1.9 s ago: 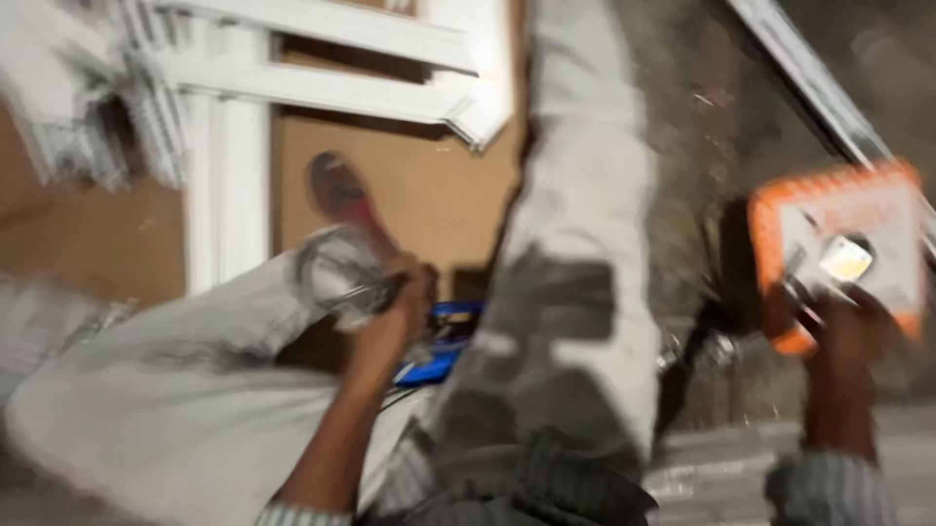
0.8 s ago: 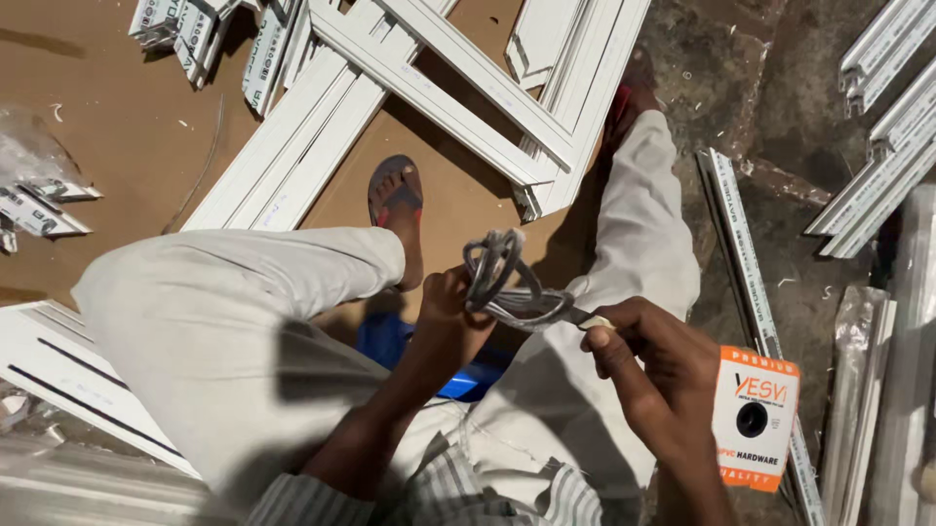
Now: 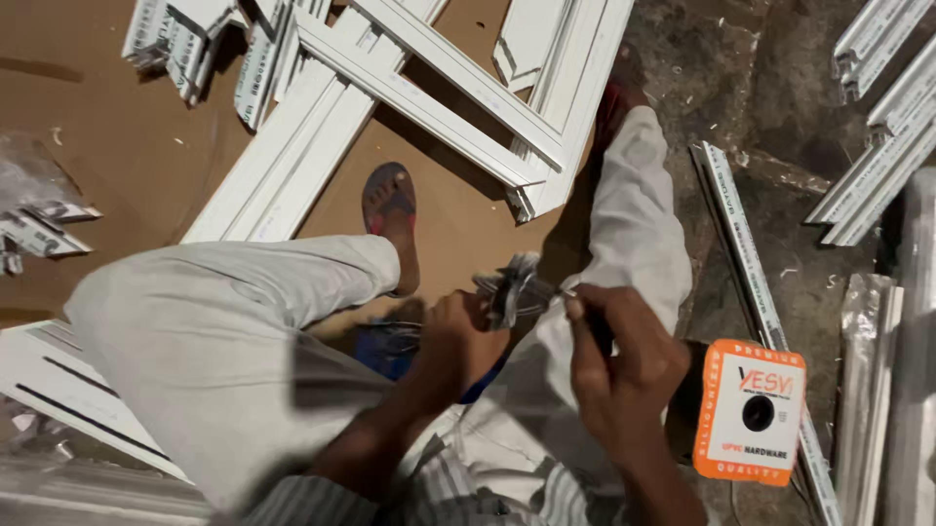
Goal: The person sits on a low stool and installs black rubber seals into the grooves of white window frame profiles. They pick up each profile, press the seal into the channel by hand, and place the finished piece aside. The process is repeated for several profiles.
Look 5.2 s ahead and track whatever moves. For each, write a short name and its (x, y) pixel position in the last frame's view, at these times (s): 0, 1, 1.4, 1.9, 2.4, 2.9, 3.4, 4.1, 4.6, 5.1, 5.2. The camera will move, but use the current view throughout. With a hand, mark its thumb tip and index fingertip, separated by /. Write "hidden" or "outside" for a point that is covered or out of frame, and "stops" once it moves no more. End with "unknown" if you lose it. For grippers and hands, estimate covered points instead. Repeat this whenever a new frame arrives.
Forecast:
bundle of grey seal strips: (494, 300) (501, 291) (519, 299) (465, 281) (501, 308) (520, 317) (512, 327) (504, 305) (512, 328) (507, 340) (498, 338)
small blade with taped handle: (556, 292) (577, 314) (611, 315) (773, 311) (567, 310) (551, 298) (508, 301) (782, 338) (577, 339) (564, 353) (551, 348)
left hand: (502, 315)/(491, 305) (485, 287)/(468, 277) (505, 320)/(490, 286) (462, 298)/(454, 304) (490, 339)/(491, 312) (514, 346)/(499, 337) (507, 345)/(509, 328) (491, 311)/(480, 295) (510, 342)/(505, 332) (519, 362)/(528, 336) (523, 356)/(524, 343)
right hand: (579, 300)/(583, 298) (582, 318)/(590, 315) (628, 325)/(634, 321) (769, 317)/(774, 312) (581, 318)/(585, 309) (578, 312)/(584, 305) (543, 314)/(549, 304) (792, 355)/(794, 353) (604, 352)/(607, 344) (582, 359)/(586, 352) (566, 355)/(570, 349)

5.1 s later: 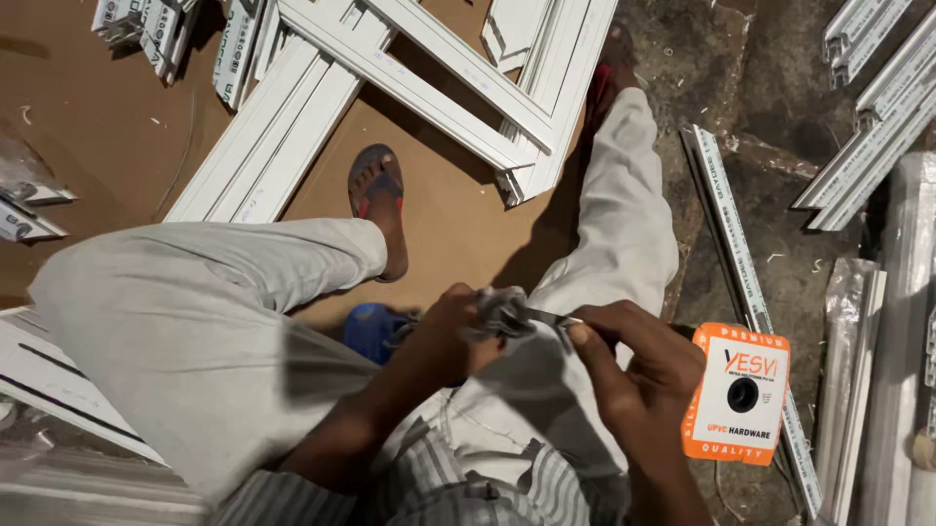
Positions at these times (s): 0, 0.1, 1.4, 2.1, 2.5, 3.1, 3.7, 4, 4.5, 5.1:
bundle of grey seal strips: (494, 314) (485, 312) (494, 310) (494, 310) (500, 321) (500, 318) (441, 265) (467, 285) (485, 307) (482, 300)
small blade with taped handle: (553, 319) (539, 313) (687, 272) (600, 326) (579, 331) (605, 339) (848, 377) (647, 306) (571, 288) (577, 273)
left hand: (506, 337)/(516, 309) (512, 331)/(512, 317) (479, 307)/(469, 293) (476, 328)/(484, 324) (487, 337)/(496, 331) (509, 333)/(502, 337) (449, 287)/(446, 287) (467, 305)/(463, 300) (490, 333)/(478, 334) (499, 324)/(487, 322)
right hand: (572, 325)/(577, 317) (556, 321)/(559, 313) (699, 280)/(697, 276) (620, 331)/(621, 320) (583, 330)/(586, 325) (623, 346)/(620, 345) (927, 378)/(920, 373) (662, 333)/(665, 321) (571, 292)/(573, 285) (595, 293)/(596, 285)

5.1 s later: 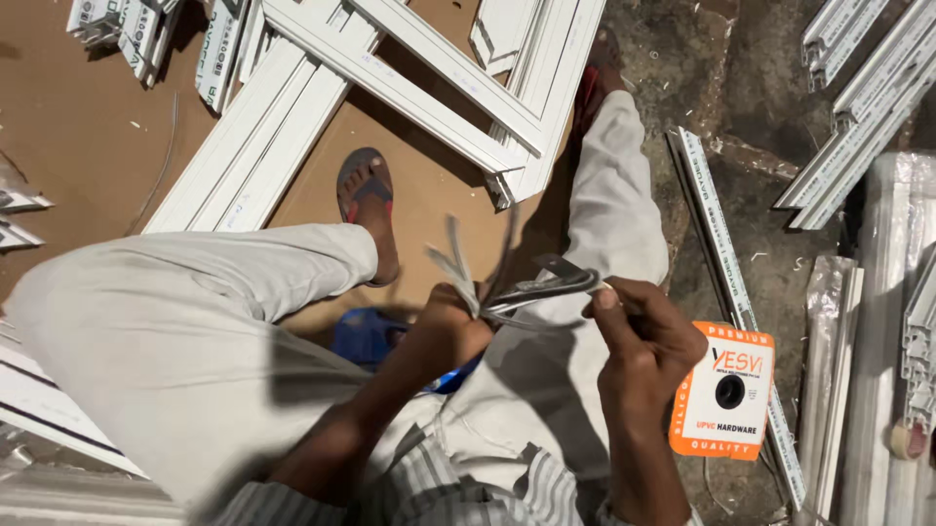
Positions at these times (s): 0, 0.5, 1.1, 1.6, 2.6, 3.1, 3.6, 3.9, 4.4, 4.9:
bundle of grey seal strips: (483, 304) (436, 266) (350, 265) (396, 301) (446, 236) (434, 196) (440, 199) (431, 165) (444, 185) (444, 173)
small blade with taped handle: (578, 275) (665, 336) (734, 384) (705, 396) (708, 376) stops
left hand: (500, 328)/(487, 326) (457, 278)/(455, 297) (413, 282)/(408, 295) (405, 206)/(402, 218) (492, 196)/(493, 205) (479, 167)/(476, 177) (461, 139)/(405, 149) (423, 133)/(415, 145) (391, 95)/(390, 102) (420, 57)/(389, 66)
right hand: (603, 296)/(604, 287) (885, 384)/(886, 379) (755, 392)/(749, 390) (747, 391)/(745, 396) (742, 338)/(753, 359) (747, 306)/(759, 308) (692, 141)/(707, 131) (442, 131)/(442, 122) (415, 117)/(431, 81) (436, 130)/(435, 113)

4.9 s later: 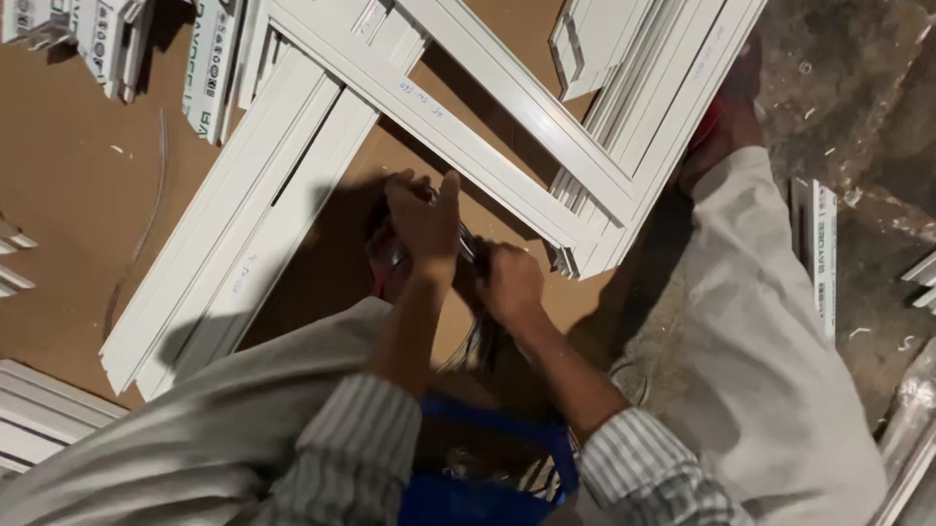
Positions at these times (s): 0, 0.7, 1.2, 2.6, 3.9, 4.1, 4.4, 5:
white window profile with blue writing: (427, 123) (428, 125) (352, 171) (263, 326) (62, 386) (90, 398) (77, 405) (68, 409)
grey seal strip: hidden (580, 401) (692, 489) outside outside outside outside outside
grey seal strip: hidden (553, 437) (708, 441) outside (222, 522) outside outside outside
left hand: (454, 159)/(410, 157) (478, 121)/(455, 122) (396, 217)/(363, 199) outside outside outside outside outside
right hand: (467, 264)/(469, 235) (540, 358)/(546, 363) (700, 452)/(698, 433) outside outside outside outside outside

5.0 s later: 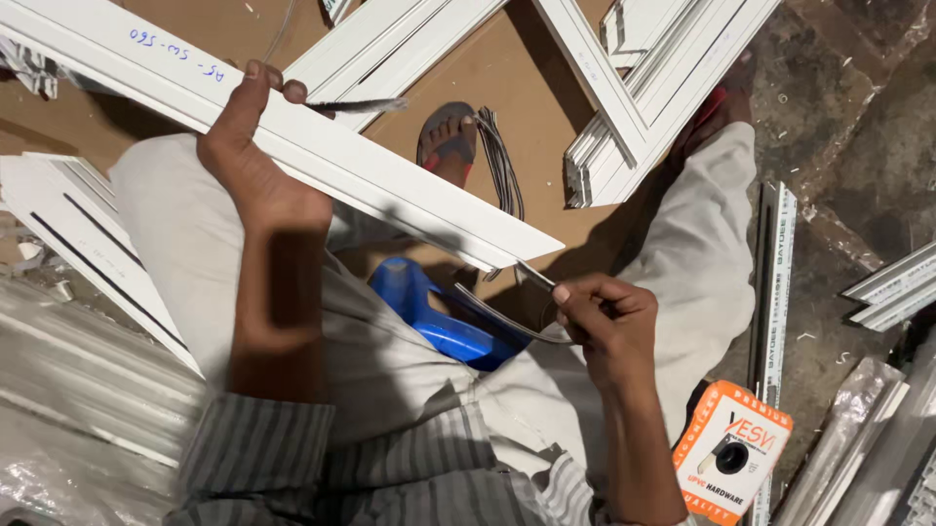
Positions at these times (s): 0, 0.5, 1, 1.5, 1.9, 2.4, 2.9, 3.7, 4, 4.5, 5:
white window profile with blue writing: (212, 88) (214, 84) (211, 82) (220, 87) (203, 97) (287, 92) (324, 90) (191, 106) (191, 107) stops
grey seal strip: (570, 333) (570, 328) (547, 318) (567, 300) (632, 310) hidden hidden hidden hidden hidden hidden
grey seal strip: (351, 107) (350, 105) (350, 105) (358, 111) (350, 117) (414, 155) (418, 151) (595, 342) (566, 322) (562, 310) (531, 326)
left hand: (255, 71)/(250, 74) (256, 69)/(246, 71) (260, 71)/(248, 68) (271, 72)/(265, 74) (249, 88)/(249, 95) (351, 106)/(336, 83) (380, 120)/(381, 112) (242, 85)/(228, 82) (233, 89)/(233, 91) stops
right hand: (561, 294)/(561, 297) (562, 287)/(565, 300) (532, 275)/(532, 278) (566, 283)/(568, 279) (612, 298)/(618, 287) (571, 199)/(593, 160) (421, 161)/(415, 145) (595, 351)/(585, 350) (572, 332)/(555, 336) (563, 328)/(542, 317) (524, 324)/(516, 320)

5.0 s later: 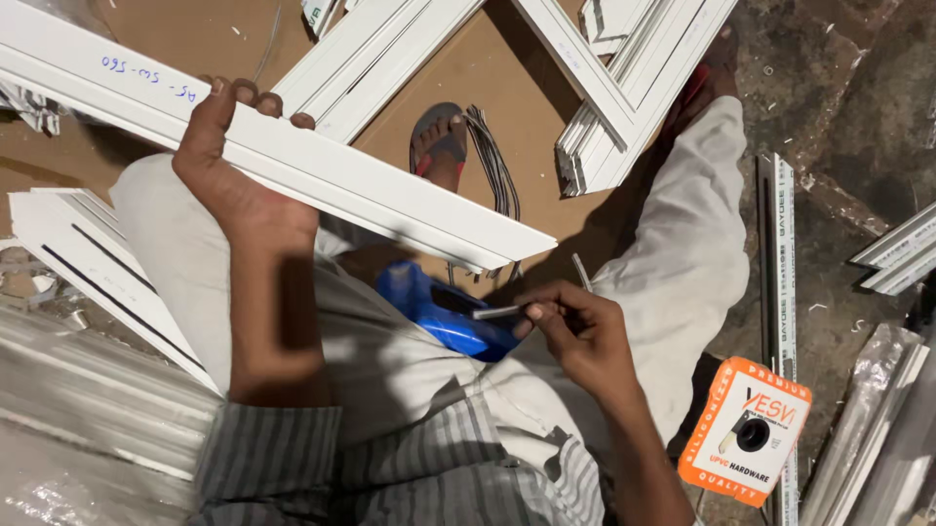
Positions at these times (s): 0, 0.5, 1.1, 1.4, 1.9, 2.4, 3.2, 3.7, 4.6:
white window profile with blue writing: (183, 114) (183, 112) (182, 112) (182, 111) (184, 112) (185, 112) (186, 111) (186, 112) (207, 114)
grey seal strip: (538, 308) (555, 310) (558, 301) (555, 301) (554, 296) (556, 294) (560, 295) (549, 291) (534, 317)
left hand: (221, 92)/(217, 88) (219, 89)/(216, 89) (220, 88)/(214, 87) (222, 88)/(213, 87) (222, 88)/(218, 88) (223, 87)/(223, 91) (224, 90)/(225, 92) (225, 90)/(227, 92) (250, 99)/(244, 98)
right hand: (531, 307)/(522, 304) (549, 309)/(549, 312) (555, 301)/(552, 300) (552, 301)/(547, 301) (553, 290)/(549, 297) (557, 291)/(550, 295) (564, 293)/(556, 296) (547, 284)/(541, 284) (523, 274)/(532, 281)

